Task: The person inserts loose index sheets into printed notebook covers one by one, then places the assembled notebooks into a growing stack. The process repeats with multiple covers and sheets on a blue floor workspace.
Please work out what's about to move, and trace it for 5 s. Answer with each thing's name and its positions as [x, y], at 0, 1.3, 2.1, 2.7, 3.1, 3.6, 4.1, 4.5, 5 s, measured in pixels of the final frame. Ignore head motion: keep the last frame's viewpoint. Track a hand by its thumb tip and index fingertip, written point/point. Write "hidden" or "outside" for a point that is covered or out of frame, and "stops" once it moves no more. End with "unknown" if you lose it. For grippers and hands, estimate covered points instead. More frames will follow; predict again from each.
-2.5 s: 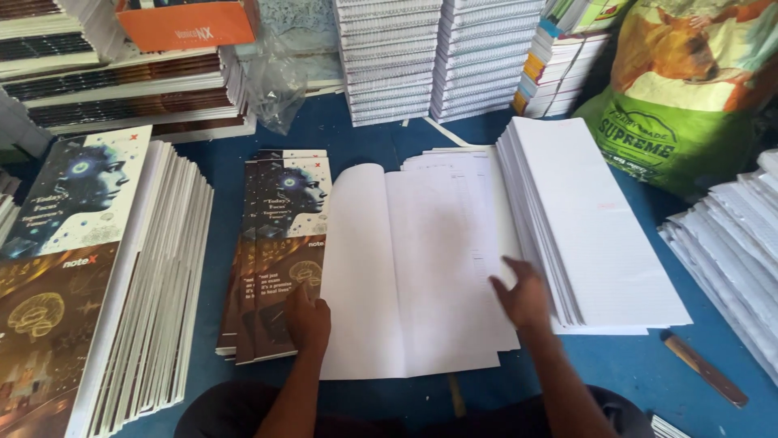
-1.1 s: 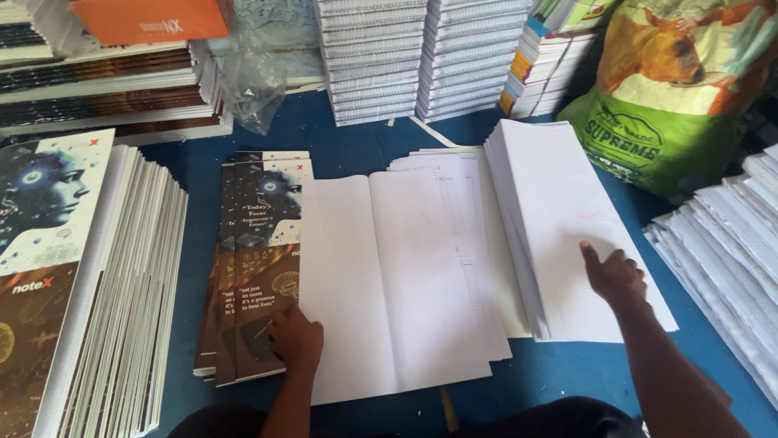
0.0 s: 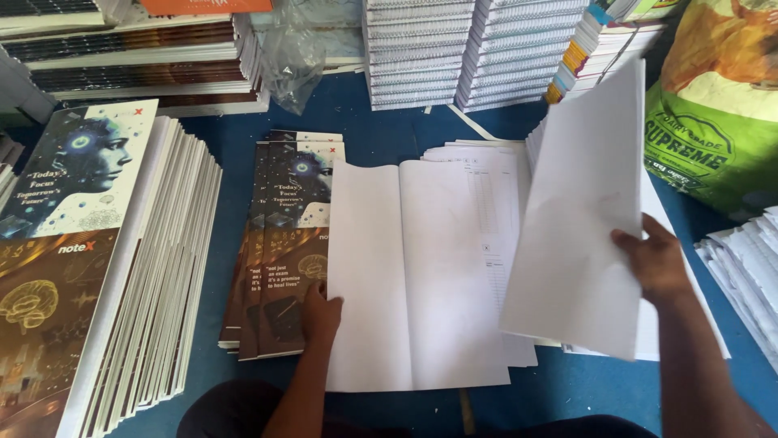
folded white index sheet: [411, 277] [459, 245] [455, 251] [453, 230] [454, 226] [454, 224] [453, 226] [447, 225] [477, 203]
folded bundle of ruled pages: [583, 219] [494, 123] [493, 70] hidden hidden hidden hidden hidden hidden
left hand: [341, 297]/[322, 280] [509, 305]/[494, 296] [411, 193]/[401, 165] [405, 172]/[393, 143] [408, 165]/[396, 133] [406, 163]/[393, 132] [404, 164]/[409, 165] [415, 172]/[414, 170] [451, 189]/[455, 181]
right hand: [614, 234]/[614, 218] [488, 264]/[492, 241] [491, 251]/[491, 230] [489, 257]/[485, 240] [493, 255]/[486, 246] [497, 254]/[484, 252] [486, 262]/[480, 258] [486, 265]/[471, 259] [472, 266]/[460, 259]

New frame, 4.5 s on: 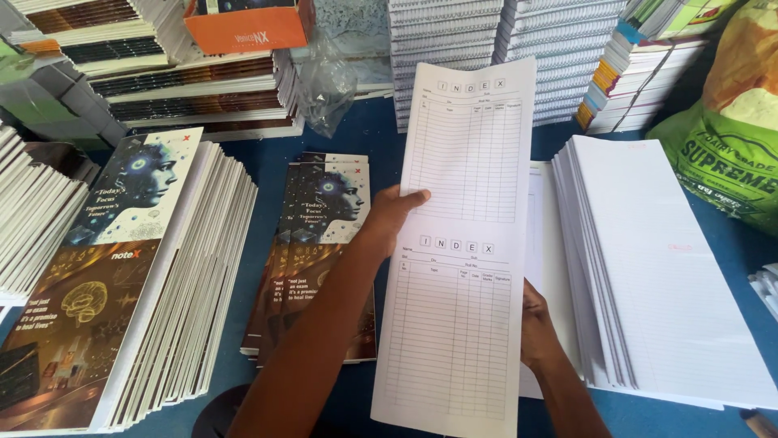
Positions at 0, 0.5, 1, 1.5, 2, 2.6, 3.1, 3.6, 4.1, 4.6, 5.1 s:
folded white index sheet: [459, 246] [490, 224] [516, 217] [467, 213] [477, 264] [474, 277] [482, 264] [488, 270] [484, 272] [484, 273] [489, 270]
printed noteX notebook cover: [319, 251] [319, 251] [319, 251] [319, 251] [319, 251] [319, 251] [317, 250] [318, 251] [322, 247] [332, 246] [334, 242]
left hand: [428, 194]/[427, 192] [456, 211]/[463, 203] [455, 203]/[465, 192] [429, 184]/[434, 181] [435, 302]/[436, 295] [432, 321]/[429, 313] [388, 298]/[367, 292] [373, 311]/[365, 283] [364, 307]/[361, 300] [362, 329]/[357, 287] [366, 304]/[347, 262]
right hand: [499, 287]/[486, 281] [489, 288]/[479, 281] [545, 277]/[503, 262] [480, 292]/[487, 277] [494, 300]/[501, 296] [490, 303]/[497, 310] [502, 295]/[511, 282] [506, 300]/[513, 287] [504, 302]/[510, 288] [504, 303]/[513, 288] [510, 301]/[519, 286]

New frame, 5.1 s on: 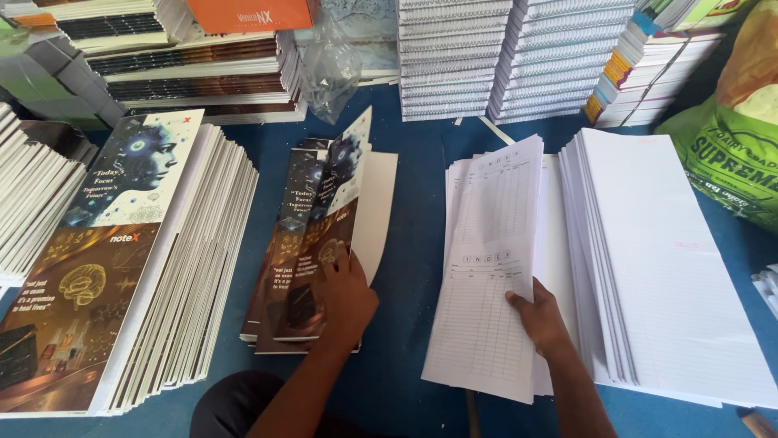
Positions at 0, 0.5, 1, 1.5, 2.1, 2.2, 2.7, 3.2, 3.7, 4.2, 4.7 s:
folded white index sheet: [490, 262] [526, 253] [521, 250] [507, 247] [544, 111] [551, 105] [530, 81] [526, 46] hidden hidden hidden
printed noteX notebook cover: [334, 229] [400, 243] [427, 238] [452, 239] [497, 238] [499, 235] [492, 234] [496, 221] [495, 216] stops
left hand: [365, 292]/[346, 250] [427, 313]/[405, 261] [454, 310]/[438, 270] [484, 322]/[465, 277] [554, 373]/[537, 328] [559, 373]/[546, 339] [437, 224]/[429, 204] [435, 214]/[428, 190] [435, 209]/[427, 183] stops
right hand: [510, 294]/[519, 279] [547, 288]/[556, 270] [541, 283]/[548, 267] [500, 283]/[501, 271] [525, 282]/[523, 268] [527, 284]/[527, 266] [524, 285]/[523, 269] [528, 298]/[530, 281] [534, 305]/[548, 286] stops

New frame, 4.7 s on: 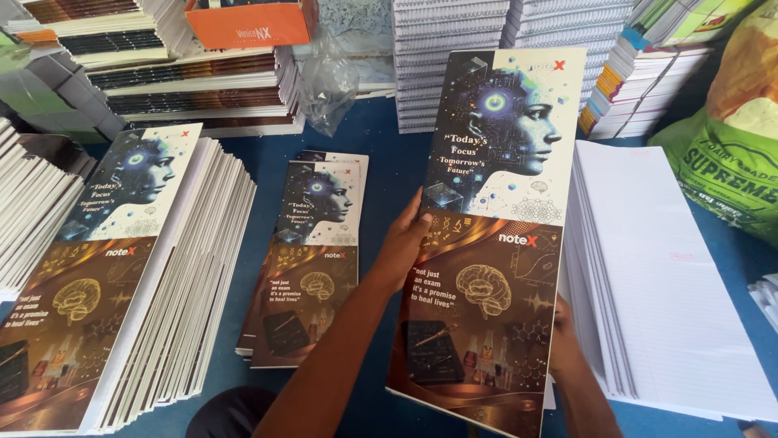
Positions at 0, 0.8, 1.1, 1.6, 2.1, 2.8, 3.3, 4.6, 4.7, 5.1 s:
printed noteX notebook cover: [490, 220] [487, 223] [481, 225] [463, 217] [335, 182] [121, 223] [119, 242] [132, 246] [145, 246] [95, 256]
left hand: [428, 214]/[423, 189] [433, 224]/[427, 195] [429, 227]/[419, 199] [412, 221]/[402, 188] [272, 177]/[263, 139] [21, 214]/[28, 186] [43, 239]/[46, 221] [67, 233]/[66, 213] [63, 235]/[67, 215] [116, 217]/[112, 182]
right hand: [530, 314]/[543, 289] [515, 325]/[528, 300] [519, 306]/[511, 296] [519, 282]/[522, 257] [370, 266]/[380, 222] [131, 278]/[150, 240] [104, 295]/[127, 267] [107, 302]/[153, 264] [110, 296]/[155, 264] [304, 260]/[323, 230]

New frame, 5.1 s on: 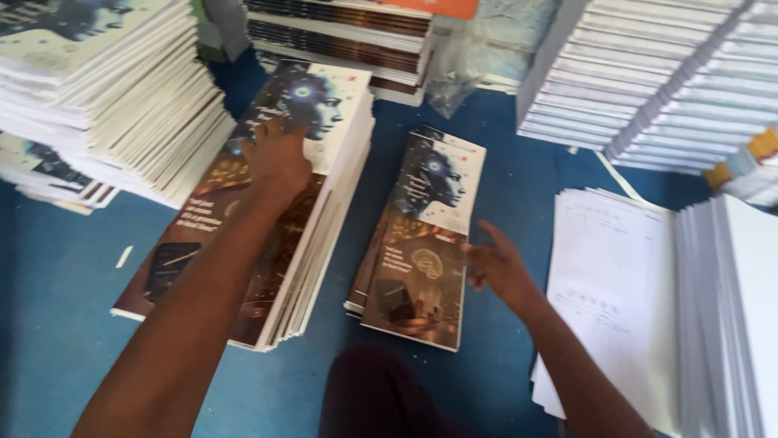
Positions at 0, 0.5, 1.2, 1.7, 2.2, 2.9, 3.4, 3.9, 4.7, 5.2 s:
printed noteX notebook cover: [249, 189] [276, 167] stops
folded white index sheet: [602, 302] [602, 302] [610, 314] [611, 310] [619, 317] [586, 304] [560, 298] [556, 297] [560, 301] [568, 307]
folded bundle of ruled pages: [756, 310] [756, 310] [756, 310] [756, 310] [756, 310] [756, 310] [756, 310] [756, 310] [756, 310] outside
left hand: [299, 161]/[302, 127] [506, 232]/[496, 226] [559, 390]/[580, 370] [545, 395]/[569, 380] [558, 388]/[572, 377] [534, 308]/[531, 303] [508, 295]/[509, 264] [479, 298]/[473, 277] [477, 297]/[474, 292] [512, 329]/[520, 322]
right hand: [467, 251]/[479, 225] [612, 363]/[627, 331] [592, 409]/[664, 417] [586, 406]/[655, 408] [598, 397]/[637, 370] [567, 388]/[586, 353] [562, 392]/[583, 363] [566, 390]/[588, 361] [580, 393]/[605, 373] [731, 401]/[770, 387]

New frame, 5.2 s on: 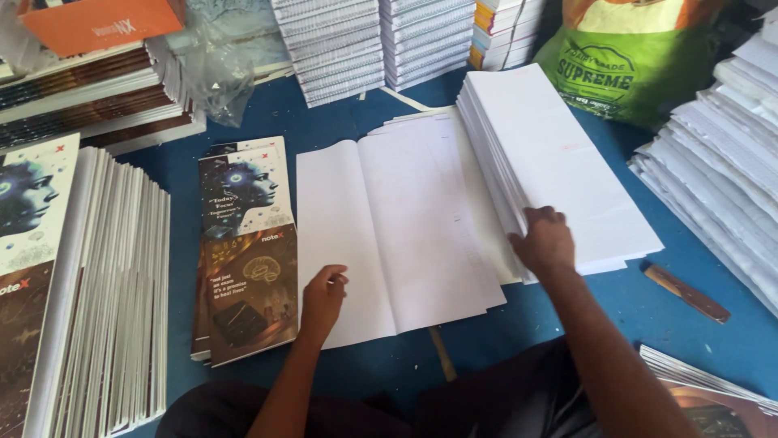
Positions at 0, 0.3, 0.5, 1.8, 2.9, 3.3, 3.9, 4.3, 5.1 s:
folded white index sheet: [379, 237] [379, 237] [379, 237] [379, 237] [379, 237] [375, 239] [362, 237] [363, 215] [419, 204]
folded bundle of ruled pages: [557, 158] [552, 158] [555, 160] [535, 171] [501, 190] [463, 185] [429, 200] [417, 211] [450, 70]
left hand: [338, 283]/[345, 272] [390, 277]/[398, 270] [413, 273]/[420, 267] [503, 237]/[495, 223] [392, 247]/[395, 245] [327, 281]/[287, 272] [309, 264]/[300, 246] [362, 240]/[362, 214] [424, 219]/[415, 205]
right hand: [509, 238]/[527, 211] [538, 247]/[546, 221] [538, 247]/[548, 223] [553, 217]/[584, 224] [515, 208]/[524, 192] [485, 198]/[488, 176] [449, 214]/[451, 199] [440, 222]/[442, 207] [451, 209]/[451, 190]

